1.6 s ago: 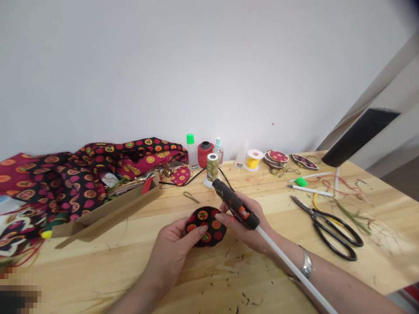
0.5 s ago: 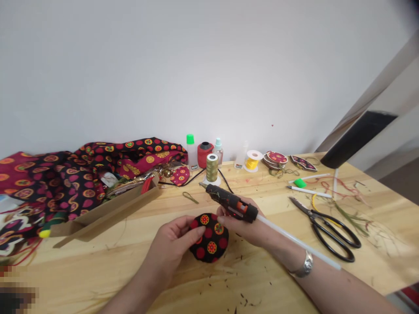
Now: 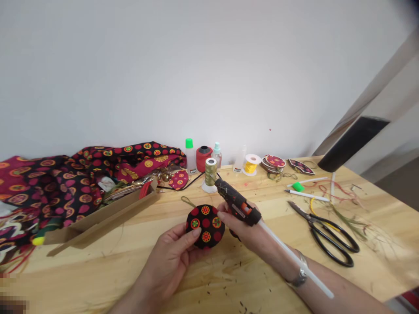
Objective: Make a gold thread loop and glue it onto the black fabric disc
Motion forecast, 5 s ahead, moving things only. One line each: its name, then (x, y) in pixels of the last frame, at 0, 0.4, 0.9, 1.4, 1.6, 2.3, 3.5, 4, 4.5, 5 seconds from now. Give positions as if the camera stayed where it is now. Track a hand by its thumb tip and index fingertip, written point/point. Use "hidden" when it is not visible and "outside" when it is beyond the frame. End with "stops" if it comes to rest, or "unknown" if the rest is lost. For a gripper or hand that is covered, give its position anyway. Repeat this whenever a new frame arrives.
black patterned fabric disc: (206, 226) (176, 207) (181, 212) (197, 226) (197, 226) (192, 221) (194, 219) (180, 206) (185, 213) (187, 216)
black hot glue gun: (239, 203) (219, 225) (247, 218) stops
translucent white glue bottle: (239, 159) (239, 159) (239, 159) (239, 159) (239, 159) (255, 182) (224, 219) (214, 232) stops
left hand: (203, 229)/(205, 217) (174, 212)/(174, 204) (181, 215)/(180, 208) (195, 225)/(199, 216) (195, 226)/(200, 216) (190, 221)/(193, 214) (192, 221)/(195, 212) (180, 209)/(179, 202) (187, 215)/(184, 205) (187, 217)/(187, 207)
right hand: (219, 213)/(222, 213) (229, 230)/(226, 224) (260, 215)/(245, 213) (247, 154)/(249, 149) (236, 156)/(245, 146) (268, 169)/(252, 171) (218, 224)/(215, 209) (205, 250)/(204, 230) (231, 194)/(227, 197) (216, 193)/(207, 195)

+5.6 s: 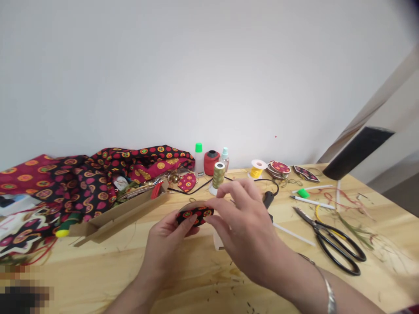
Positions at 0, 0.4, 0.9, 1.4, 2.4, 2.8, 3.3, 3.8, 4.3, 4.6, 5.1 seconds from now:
black patterned fabric disc: (196, 214) (192, 216) (190, 211) (189, 211) (200, 219) (201, 223) (205, 225) (206, 225) (205, 224) (203, 223) (202, 221)
translucent white glue bottle: (219, 242) (219, 242) (219, 242) (219, 242) (251, 238) (242, 253) (241, 253) (241, 256) (239, 253) (236, 251) (239, 249)
left hand: (197, 216)/(197, 208) (195, 217)/(195, 211) (190, 210)/(190, 204) (190, 209)/(190, 205) (200, 218)/(202, 213) (203, 220)/(206, 216) (208, 224)/(210, 221) (209, 225)/(211, 221) (208, 225)/(211, 223) (206, 224)/(208, 222) (206, 224)/(207, 221)
right hand: (216, 210)/(208, 208) (202, 242)/(196, 235) (241, 250)/(220, 250) (225, 282)/(217, 271) (233, 230)/(238, 211) (231, 249)/(230, 228) (230, 246)/(231, 228) (230, 251)/(228, 232) (225, 254)/(227, 229) (230, 248)/(222, 230) (234, 246)/(227, 226)

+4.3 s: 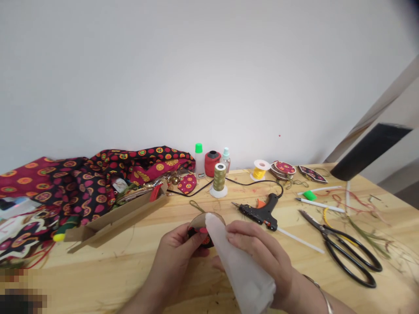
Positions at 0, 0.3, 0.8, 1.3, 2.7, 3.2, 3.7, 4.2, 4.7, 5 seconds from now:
translucent white glue bottle: (240, 265) (237, 263) (240, 261) (242, 264) (247, 260) (248, 257) (247, 258) (249, 251) (258, 221) (252, 268)
left hand: (208, 231)/(211, 228) (206, 230)/(208, 227) (206, 229)/(208, 226) (205, 228)/(207, 224) (201, 223)/(202, 218) (205, 226)/(205, 220) (206, 230)/(207, 221) (205, 228)/(207, 223) (201, 227)/(205, 220) (207, 233)/(211, 230)
right hand: (225, 265)/(227, 238) (230, 258)/(222, 239) (236, 257)/(227, 235) (235, 252)/(229, 235) (233, 249)/(234, 230) (229, 250)/(236, 229) (225, 256)/(233, 234) (227, 258)/(235, 234) (256, 233)/(250, 216) (229, 269)/(235, 243)

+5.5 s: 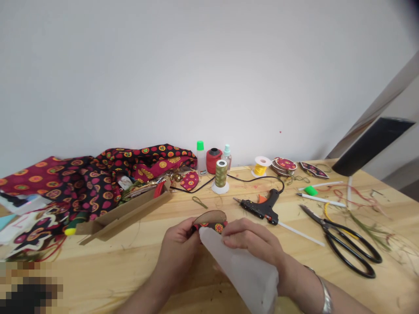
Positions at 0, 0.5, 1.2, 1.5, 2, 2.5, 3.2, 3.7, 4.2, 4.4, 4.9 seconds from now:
translucent white glue bottle: (242, 270) (260, 237) (238, 270) (238, 269) (241, 265) (246, 257) (238, 264) (246, 256) (270, 224) (268, 209) (248, 225)
left hand: (210, 229)/(213, 222) (207, 227)/(211, 223) (210, 230)/(214, 228) (211, 230)/(214, 227) (210, 227)/(212, 223) (209, 223)/(209, 220) (213, 229)/(214, 224) (208, 223)/(209, 221) (207, 220)/(208, 214) (208, 222)/(209, 215) (213, 226)/(217, 220)
right hand: (223, 267)/(225, 244) (250, 261)/(249, 229) (228, 263)/(221, 250) (230, 260)/(222, 248) (236, 256)/(225, 241) (242, 241)/(231, 230) (233, 255)/(222, 245) (241, 242)/(232, 231) (241, 219)/(252, 197) (255, 206)/(256, 192) (231, 230)/(232, 219)

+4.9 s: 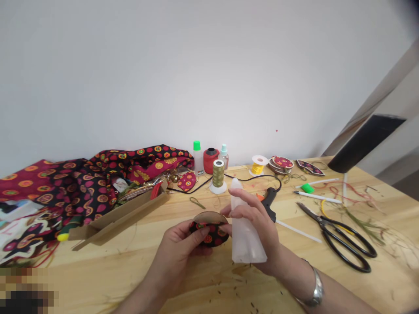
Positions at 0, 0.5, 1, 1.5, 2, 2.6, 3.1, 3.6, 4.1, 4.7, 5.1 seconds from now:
black patterned fabric disc: (210, 229) (212, 229) (210, 233) (213, 245) (214, 224) (216, 231) (209, 228) (204, 223) (207, 229) stops
translucent white glue bottle: (245, 225) (247, 227) (242, 233) (237, 236) (252, 219) (247, 221) (251, 219) (238, 237) (236, 241) (234, 245) (231, 250)
left hand: (210, 227)/(214, 221) (213, 233)/(216, 223) (210, 228)/(211, 225) (215, 235)/(217, 235) (212, 231)/(215, 219) (212, 231)/(213, 227) (213, 232)/(217, 221) (206, 227)/(210, 217) (209, 233)/(216, 223) stops
right hand: (228, 230)/(229, 219) (226, 234)/(230, 220) (224, 240)/(224, 228) (219, 246)/(220, 229) (232, 217)/(239, 206) (230, 222)/(234, 209) (234, 222)/(237, 210) (237, 227)/(224, 221) (231, 229)/(224, 225) (232, 230)/(223, 225) (232, 235)/(223, 233)

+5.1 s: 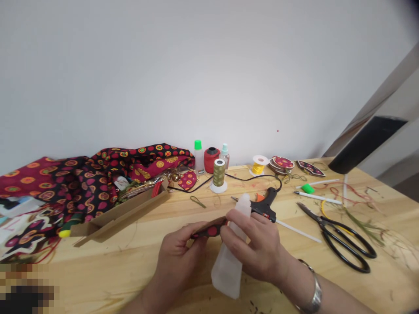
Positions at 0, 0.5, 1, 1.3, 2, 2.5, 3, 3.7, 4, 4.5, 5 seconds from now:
black patterned fabric disc: (209, 229) (205, 220) (206, 222) (206, 220) (211, 229) (205, 226) (203, 223) (201, 220) (204, 218) (207, 219) (210, 221)
translucent white glue bottle: (232, 249) (226, 259) (244, 260) (246, 234) (242, 254) (233, 260) (228, 259) (230, 260) (228, 266) (229, 271) (233, 273)
left hand: (209, 233)/(215, 222) (208, 225)/(211, 214) (209, 224)/(212, 214) (209, 223)/(212, 214) (216, 235)/(221, 221) (212, 233)/(218, 227) (209, 231)/(212, 217) (206, 222)/(209, 214) (206, 226)/(210, 213) (209, 230)/(212, 216) (211, 232)/(216, 218)
right hand: (233, 233)/(224, 231) (223, 247)/(217, 244) (222, 237)/(221, 226) (233, 224)/(235, 201) (232, 238)/(225, 238) (226, 246)/(214, 247) (221, 242)/(207, 241) (223, 242)/(209, 242) (218, 252)/(203, 252) (219, 252)/(202, 247) (223, 252)/(207, 246)

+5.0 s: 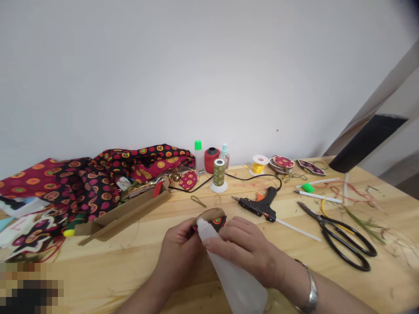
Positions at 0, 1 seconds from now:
translucent white glue bottle: (233, 270) (241, 262)
right hand: (223, 250)/(207, 244) (228, 243)/(217, 227)

